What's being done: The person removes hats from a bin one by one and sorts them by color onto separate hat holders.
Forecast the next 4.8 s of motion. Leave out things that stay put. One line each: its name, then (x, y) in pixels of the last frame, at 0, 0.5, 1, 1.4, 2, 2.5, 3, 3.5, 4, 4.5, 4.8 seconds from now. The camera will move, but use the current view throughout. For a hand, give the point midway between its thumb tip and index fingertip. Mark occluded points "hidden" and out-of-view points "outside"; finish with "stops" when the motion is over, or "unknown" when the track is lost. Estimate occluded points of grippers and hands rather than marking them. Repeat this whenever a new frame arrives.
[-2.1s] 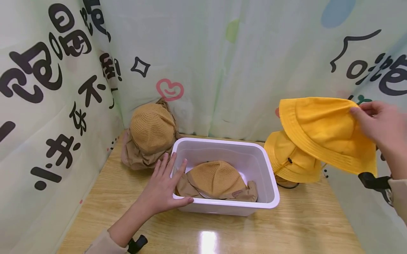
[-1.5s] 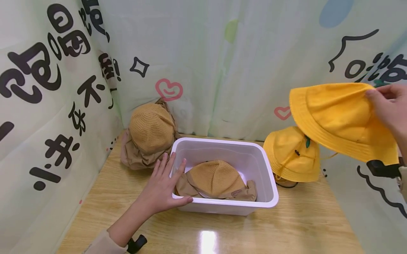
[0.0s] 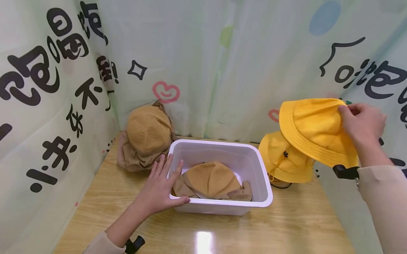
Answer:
yellow bucket hat with green sprout: (318, 130) (297, 144) (292, 145) (290, 144) (294, 145) (292, 146) (291, 147) (289, 150) stops
left hand: (192, 179) (192, 178) (207, 173) (275, 143) (298, 144) (295, 146) (296, 147) (296, 149) (294, 145) (297, 151) (295, 151)
right hand: (346, 107) (314, 126) (310, 128) (309, 128) (312, 138) (301, 144) (300, 146) (299, 147) (302, 137) (301, 147) (293, 155)

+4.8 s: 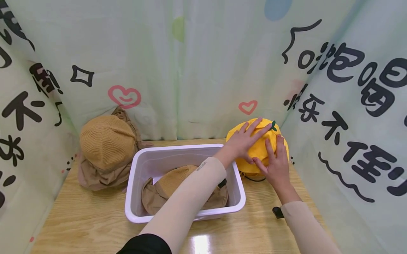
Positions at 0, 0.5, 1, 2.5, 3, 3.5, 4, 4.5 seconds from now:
tan knit hat with brown brim: (172, 183) (172, 183) (172, 183) (172, 183) (185, 188) (186, 187) (187, 187) (187, 183)
left hand: (267, 145) (267, 147) (256, 137) (200, 168) (197, 176) (194, 179) (193, 177) (194, 171)
right hand: (264, 149) (267, 145) (264, 149) (227, 175) unknown

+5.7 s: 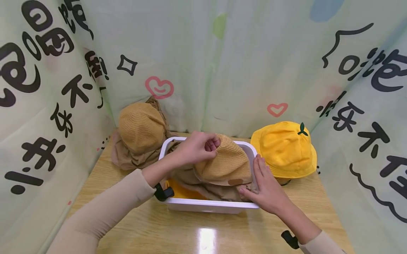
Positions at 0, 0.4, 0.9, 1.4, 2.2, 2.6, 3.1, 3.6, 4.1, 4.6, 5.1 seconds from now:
tan knit hat with brown brim: (218, 167) (215, 152) (207, 138) (199, 132) (172, 127) (168, 129) (165, 129) (161, 130) (162, 132) (158, 133) (142, 126)
left hand: (221, 150) (217, 134) (205, 121) (193, 112) (163, 106) (158, 107) (155, 107) (151, 106) (152, 108) (149, 110) (128, 100)

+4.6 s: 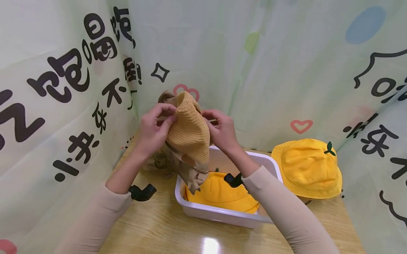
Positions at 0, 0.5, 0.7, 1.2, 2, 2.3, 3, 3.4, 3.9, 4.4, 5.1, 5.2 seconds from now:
tan knit hat with brown brim: (188, 137) (175, 129) (171, 127) (165, 126) (164, 128) (165, 128) (164, 128) (165, 130) stops
left hand: (182, 114) (165, 104) (161, 102) (155, 101) (155, 105) (155, 105) (153, 107) (158, 108) (179, 118) (181, 119) stops
right hand: (205, 117) (209, 111) (206, 110) (198, 112) (194, 116) (193, 117) (190, 117) (191, 119) (180, 113) (182, 113) (185, 112) (180, 113)

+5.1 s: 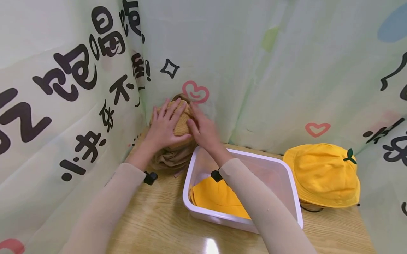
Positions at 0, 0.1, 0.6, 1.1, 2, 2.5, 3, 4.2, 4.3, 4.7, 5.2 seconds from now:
left hand: (194, 120) (192, 121) (185, 124) (185, 123) (184, 127) (181, 125) (182, 125) (183, 120) stops
right hand: (194, 112) (190, 113) (184, 116) (182, 116) (182, 120) (182, 120) (183, 117) (188, 119) stops

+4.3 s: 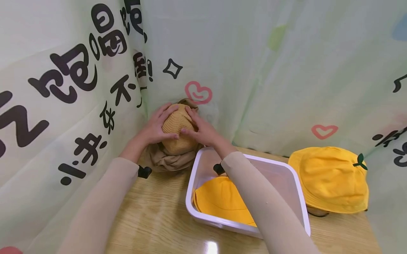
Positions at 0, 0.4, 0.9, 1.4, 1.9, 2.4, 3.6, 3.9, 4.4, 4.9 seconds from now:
yellow bucket hat with green sprout: (223, 200) (223, 200) (223, 200) (223, 200) (223, 200) (223, 200) (223, 200) (223, 200) (223, 200) (237, 207)
left hand: (185, 122) (184, 120) (183, 120) (185, 124) (184, 124) (184, 117) (214, 182) (217, 192) stops
right hand: (190, 119) (191, 120) (190, 122) (187, 124) (187, 124) (197, 123) (237, 174) (240, 182) (246, 184) (244, 185)

